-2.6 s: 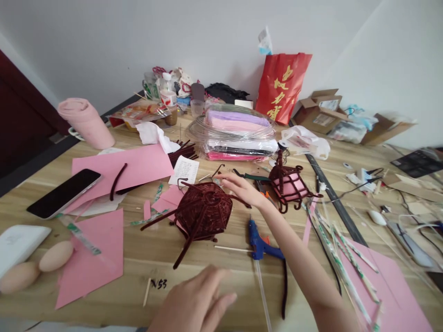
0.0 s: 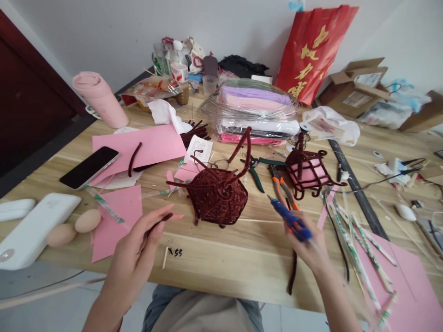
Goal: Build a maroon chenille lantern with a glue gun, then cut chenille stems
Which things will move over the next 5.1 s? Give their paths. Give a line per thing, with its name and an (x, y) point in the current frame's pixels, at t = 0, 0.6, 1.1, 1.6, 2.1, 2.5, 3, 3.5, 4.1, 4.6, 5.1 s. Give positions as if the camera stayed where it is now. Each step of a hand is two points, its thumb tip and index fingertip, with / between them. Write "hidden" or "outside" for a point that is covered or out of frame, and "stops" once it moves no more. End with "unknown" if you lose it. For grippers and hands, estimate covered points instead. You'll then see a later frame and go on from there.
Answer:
blue hot glue gun: (293, 222) (257, 257) (260, 252) (257, 251) (250, 253) (244, 256) (240, 261) (237, 260) (238, 260) (235, 264) (222, 268)
short maroon chenille stem: (156, 227) (164, 222) (167, 222) (167, 223) (164, 224) (163, 224) (163, 224) (163, 225) (163, 226) (164, 226) (144, 224)
left hand: (165, 225)/(168, 209) (173, 222)/(171, 212) (176, 223)/(171, 221) (176, 224)/(173, 221) (174, 225)/(171, 220) (173, 224)/(170, 221) (173, 224)/(169, 221) (173, 224)/(169, 222) (174, 225)/(170, 222) (175, 225)/(171, 222) (157, 221)/(153, 216)
right hand: (284, 227)/(285, 219) (240, 260)/(244, 254) (241, 252)/(245, 250) (240, 252)/(243, 254) (235, 253)/(240, 258) (230, 258)/(238, 264) (227, 259)/(234, 264) (224, 262)/(233, 266) (224, 262)/(234, 264) (223, 264)/(232, 268) (214, 275)/(214, 261)

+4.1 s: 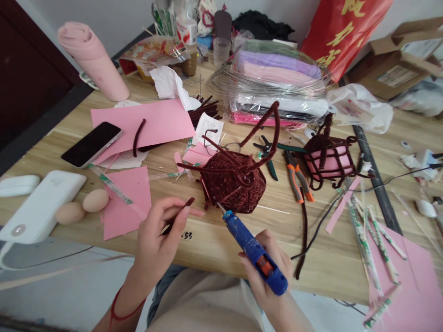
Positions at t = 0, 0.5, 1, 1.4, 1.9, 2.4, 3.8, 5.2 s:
blue hot glue gun: (255, 251) (250, 254) (237, 258) (265, 248) (372, 192) (281, 211) (304, 226) (304, 226)
short maroon chenille stem: (178, 216) (178, 216) (157, 208) (152, 217) (149, 215) (190, 228) (211, 212) (212, 208)
left hand: (187, 212)/(181, 208) (187, 211)/(182, 208) (167, 206)/(163, 201) (160, 215)/(155, 209) (160, 214)/(157, 204) (189, 229)/(188, 216) (203, 220)/(204, 219) (207, 214)/(207, 214)
right hand: (241, 252)/(251, 256) (238, 254)/(247, 258) (228, 263)/(228, 249) (257, 243)/(254, 233) (352, 193)/(379, 182) (294, 219)/(286, 203) (253, 193)/(250, 183) (240, 190)/(249, 181)

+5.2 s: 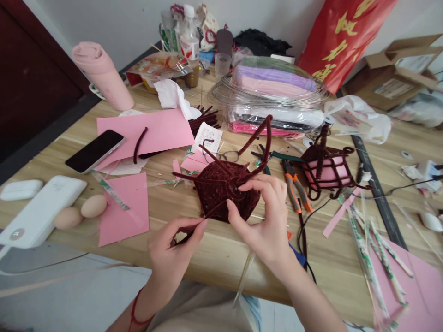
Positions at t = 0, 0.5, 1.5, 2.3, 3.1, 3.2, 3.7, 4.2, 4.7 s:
short maroon chenille stem: (205, 218) (205, 218) (209, 213) (210, 213) (210, 211) (210, 211) (209, 213) (210, 210) (203, 220)
left hand: (201, 223)/(201, 223) (201, 222)/(201, 224) (213, 215)/(203, 215) (214, 213)/(204, 217) (211, 214)/(205, 215) (211, 214)/(205, 215) (204, 217)/(202, 216) (209, 213)/(205, 216) (188, 209)/(180, 210)
right hand: (233, 201)/(241, 192) (232, 199)/(241, 192) (225, 204)/(241, 192) (234, 201)/(242, 192) (230, 202)/(241, 192) (230, 202)/(241, 192) (230, 201)/(242, 191) (230, 201)/(241, 191) (280, 190)/(279, 194)

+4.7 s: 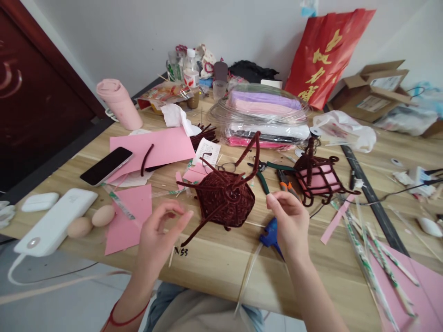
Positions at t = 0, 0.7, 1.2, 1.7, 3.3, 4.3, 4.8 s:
maroon chenille lantern with woven hexagonal roof: (225, 198) (230, 197) (239, 199) (201, 224) (230, 193) (224, 197) (224, 197)
short maroon chenille stem: (203, 223) (204, 212) (204, 204) hidden (196, 204) (192, 210) (192, 210)
short maroon chenille stem: (145, 159) (145, 159) (145, 159) (145, 159) (145, 159) (146, 153) (162, 170)
left hand: (190, 214)/(182, 215) (208, 189)/(208, 184) (178, 163)/(181, 160) (190, 184)/(194, 189) (198, 171)/(206, 171) (149, 163)/(146, 163) (171, 190)/(155, 170)
right hand: (270, 194)/(270, 198) (254, 213)/(257, 199) (263, 221)/(269, 213) (225, 255)/(222, 247) (257, 203)/(256, 196) (274, 230)/(274, 223) (281, 251)/(281, 230)

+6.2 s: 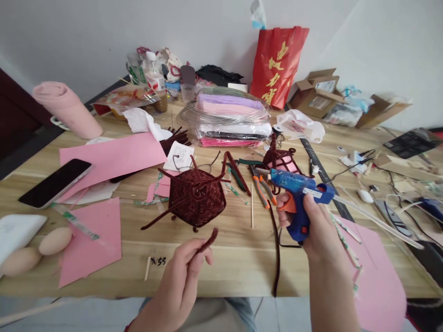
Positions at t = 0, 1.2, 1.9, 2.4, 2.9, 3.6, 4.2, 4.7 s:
blue hot glue gun: (300, 192) (242, 210) (242, 213) (242, 215) (241, 217) (241, 222) (241, 225) (240, 229)
short maroon chenille stem: (203, 248) (159, 238) (160, 241) stops
left hand: (196, 256)/(204, 246) (155, 251)/(155, 249) (157, 249)/(158, 249) stops
right hand: (301, 193)/(282, 200) (240, 219)/(239, 226) (239, 222)/(235, 224) (237, 224)/(237, 232) (237, 226)/(236, 232) (237, 231)/(234, 233) (237, 233)/(237, 236) (236, 237)/(237, 236)

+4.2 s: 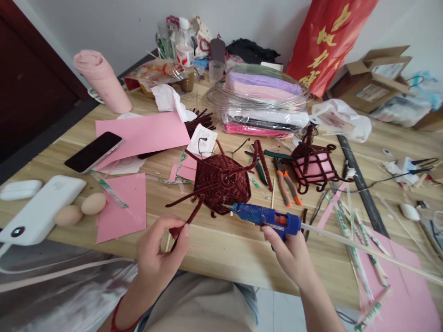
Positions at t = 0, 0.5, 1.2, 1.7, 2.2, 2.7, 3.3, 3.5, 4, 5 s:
blue hot glue gun: (268, 219) (266, 223) (264, 230) (271, 235) (265, 218) (266, 228) stops
short maroon chenille stem: (188, 223) (189, 224) (189, 224) (187, 224) (213, 234) (221, 230) (219, 208) stops
left hand: (182, 228)/(183, 228) (183, 228)/(184, 229) (186, 228)/(186, 229) (181, 231)/(184, 227) (207, 240)/(211, 238) (217, 235)/(218, 237) (217, 213)/(210, 224) (217, 211)/(211, 224) (222, 208)/(214, 221) (223, 209)/(214, 220)
right hand: (262, 227)/(259, 229) (261, 231)/(259, 229) (258, 238)/(263, 242) (282, 232)/(272, 227) (277, 224)/(268, 213) (241, 204)/(242, 204) (247, 187)/(233, 179) (246, 188)/(233, 180) (235, 193)/(233, 181) (231, 188)/(231, 181)

